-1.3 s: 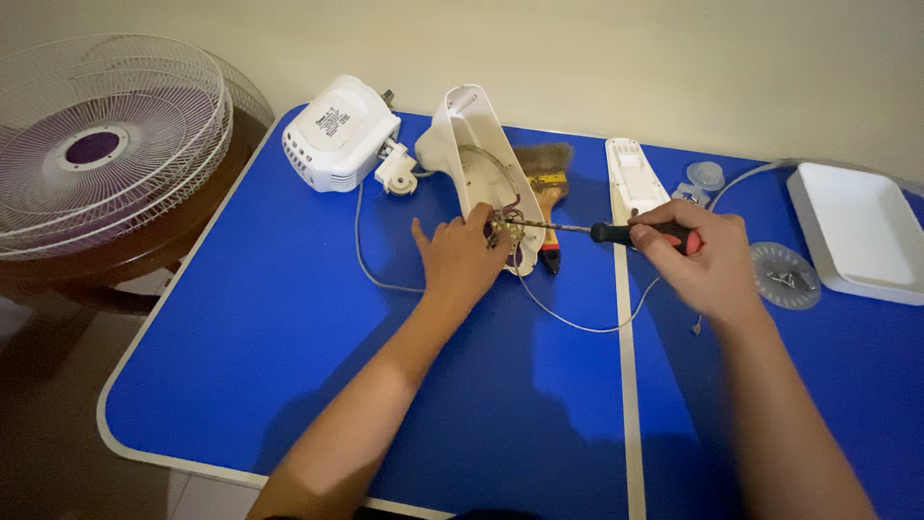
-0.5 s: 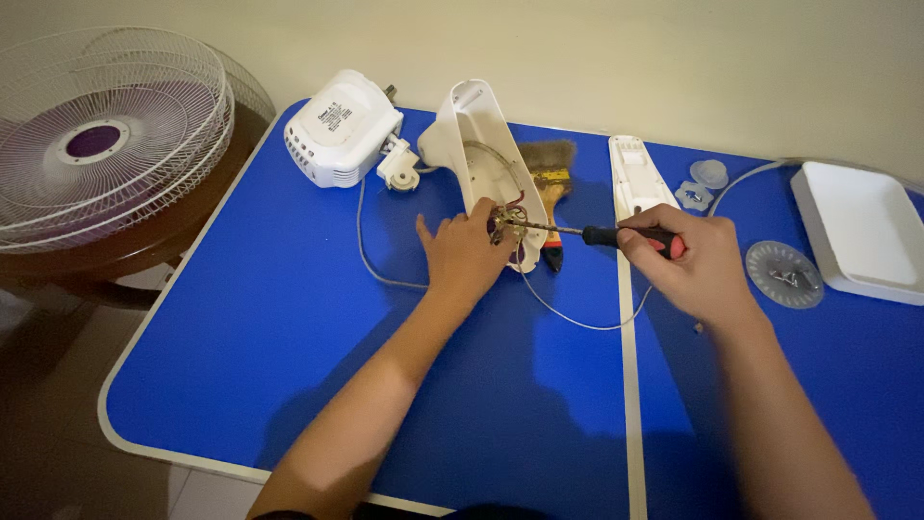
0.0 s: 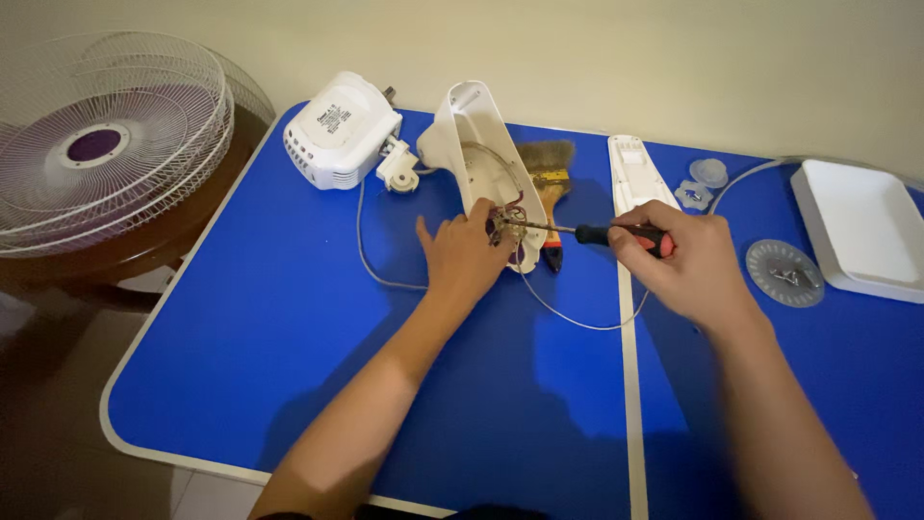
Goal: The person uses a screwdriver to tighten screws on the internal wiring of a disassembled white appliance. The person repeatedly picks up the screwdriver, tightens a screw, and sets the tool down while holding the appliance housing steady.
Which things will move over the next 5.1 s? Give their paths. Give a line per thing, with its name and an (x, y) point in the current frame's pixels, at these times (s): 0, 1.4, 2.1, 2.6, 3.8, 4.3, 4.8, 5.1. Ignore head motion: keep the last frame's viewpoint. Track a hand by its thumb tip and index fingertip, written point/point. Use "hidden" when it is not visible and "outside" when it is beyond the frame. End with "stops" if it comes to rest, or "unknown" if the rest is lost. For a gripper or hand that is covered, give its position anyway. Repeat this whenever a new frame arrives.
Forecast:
black and red screwdriver: (592, 234) (554, 204) (559, 214) (558, 200) (559, 210) (578, 208) (614, 205) (587, 216)
right hand: (617, 236)/(623, 225) (561, 207)/(566, 173) (551, 214)/(591, 202) (580, 181)/(602, 169) (568, 186)/(591, 192) (600, 196)/(610, 190) (645, 186)/(656, 186) (618, 206)/(627, 198)

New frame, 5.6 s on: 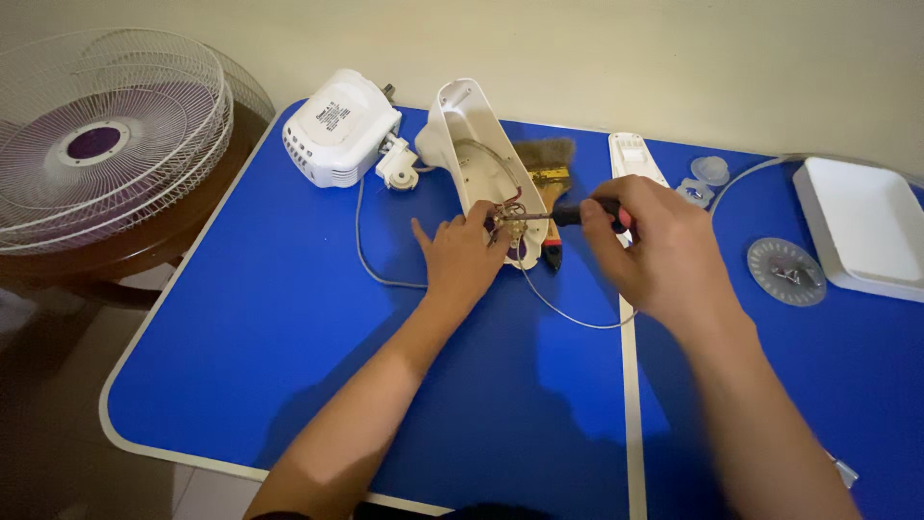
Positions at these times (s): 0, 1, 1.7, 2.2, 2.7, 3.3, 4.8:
black and red screwdriver: (569, 215) (551, 215) (552, 209) (553, 205) (632, 210) (621, 212) (578, 236)
white plastic fan housing with wiring: (484, 169) (483, 169) (481, 171) (481, 172) (481, 172) (481, 177) (479, 190)
left hand: (508, 229)/(489, 211) (507, 230)/(490, 212) (507, 235)/(493, 210) (509, 235)/(493, 212) (508, 234)/(485, 196) (494, 244)/(486, 210) (477, 258)/(474, 224)
right hand: (586, 211)/(599, 197) (552, 212)/(566, 199) (557, 184)/(587, 188) (562, 188)/(600, 193) (702, 166)/(689, 193) (641, 221)/(646, 211) (492, 252)/(486, 242)

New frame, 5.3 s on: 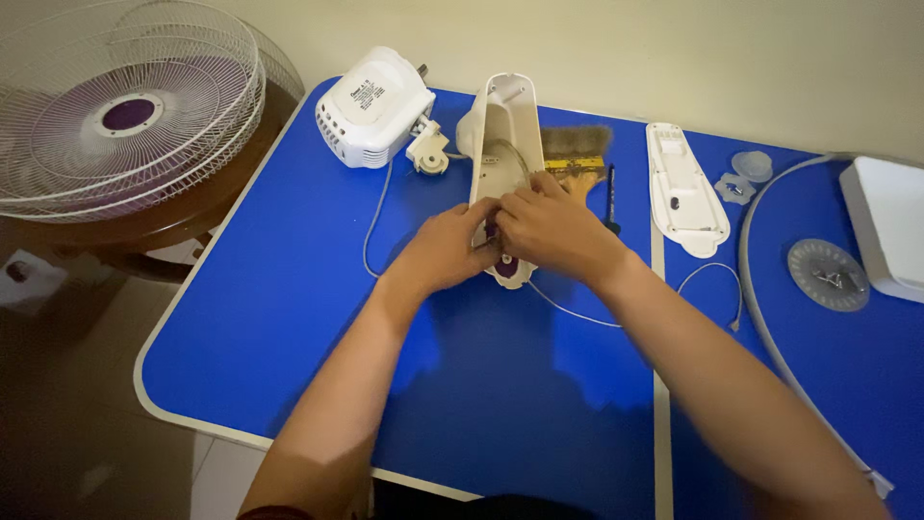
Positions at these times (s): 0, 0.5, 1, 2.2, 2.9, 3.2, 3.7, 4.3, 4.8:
right hand: (511, 235)/(517, 227) (516, 245)/(512, 231) (528, 250)/(515, 234) (532, 272)/(523, 258) (526, 261)/(519, 243) (506, 226)/(502, 216) (507, 226)/(503, 220) (508, 224)/(507, 223) (512, 232)/(504, 224)

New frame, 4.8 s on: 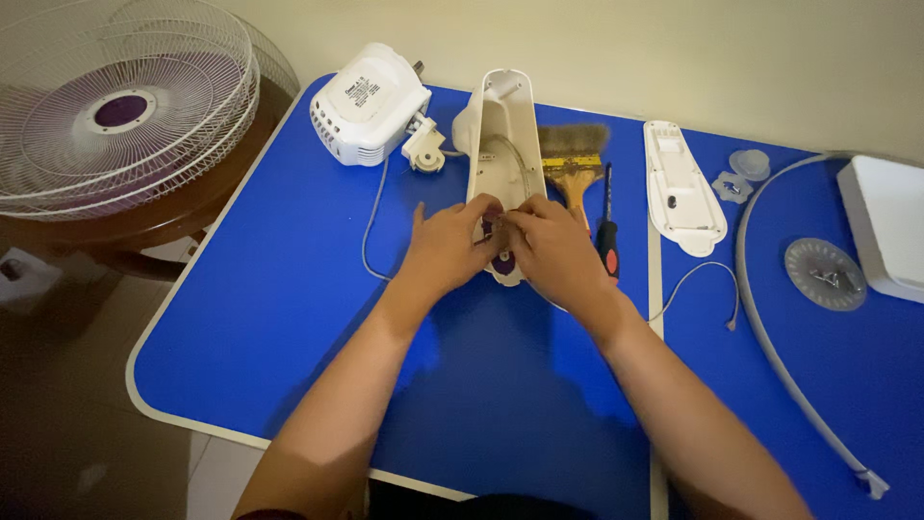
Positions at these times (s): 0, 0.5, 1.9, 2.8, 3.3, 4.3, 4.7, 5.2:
black and red screwdriver: (606, 230) (606, 230) (655, 181) (582, 221) (560, 235) (551, 223) stops
right hand: (511, 230)/(502, 222) (518, 240)/(511, 218) (719, 164)/(721, 159) (617, 216)/(630, 196) (580, 250)/(594, 218) (569, 225)/(584, 193) (574, 217)/(589, 182) (586, 220)/(582, 178)

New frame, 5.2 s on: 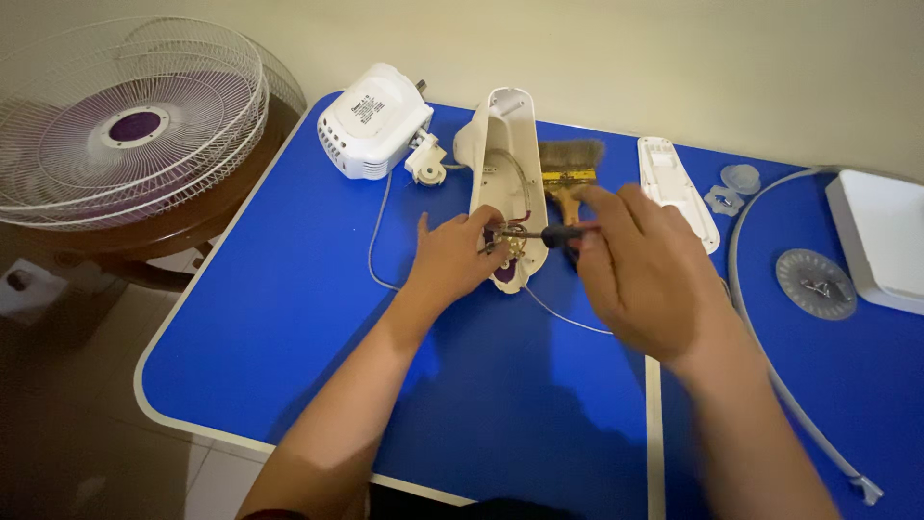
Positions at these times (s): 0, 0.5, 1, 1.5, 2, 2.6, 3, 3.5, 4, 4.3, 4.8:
black and red screwdriver: (556, 235) (552, 229) (564, 227) (573, 226) (559, 231) (565, 226) (604, 226) (616, 239) (599, 246) stops
left hand: (508, 248)/(496, 224) (507, 246)/(496, 223) (518, 243)/(506, 219) (520, 243)/(509, 217) (521, 241)/(508, 216) (518, 242)/(507, 214) (518, 245)/(505, 218) (520, 251)/(510, 208) stops
right hand: (584, 231)/(580, 191) (571, 239)/(587, 223) (587, 227)/(595, 193) (595, 210)/(623, 213) (565, 227)/(594, 241) (575, 231)/(598, 219) (640, 189)/(653, 196) (668, 209)/(669, 224) (626, 254)/(633, 238) (606, 255)/(623, 240) (624, 269)/(613, 214)

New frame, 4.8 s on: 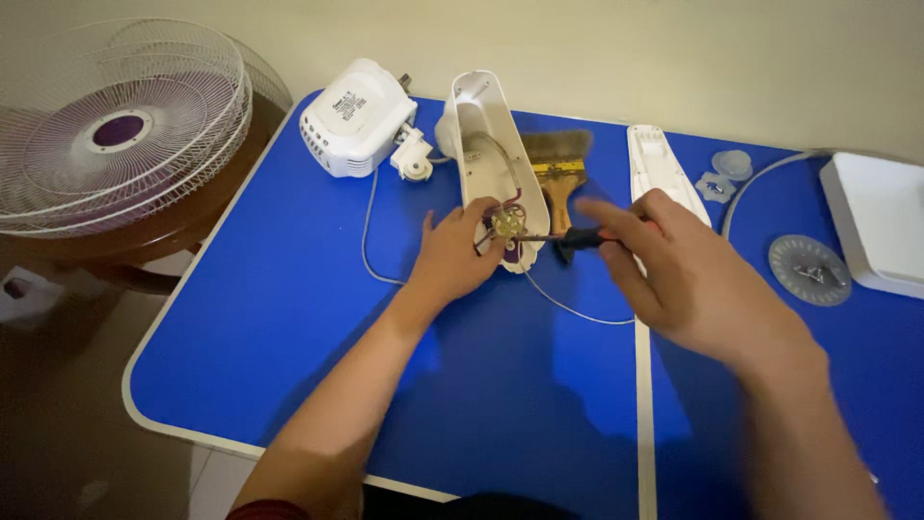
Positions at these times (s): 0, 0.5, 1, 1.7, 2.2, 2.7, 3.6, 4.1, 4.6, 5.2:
black and red screwdriver: (579, 238) (584, 238) (590, 226) (579, 239) (578, 234) (578, 237) (584, 232) (587, 231) (599, 227) (599, 231)
right hand: (603, 259)/(591, 204) (602, 235)/(617, 228) (607, 220)/(616, 161) (597, 238)/(593, 181) (593, 234)/(619, 168) (597, 232)/(638, 159) (594, 240)/(630, 174) (587, 243)/(620, 186) (624, 243)/(623, 204) (619, 210)/(646, 221)

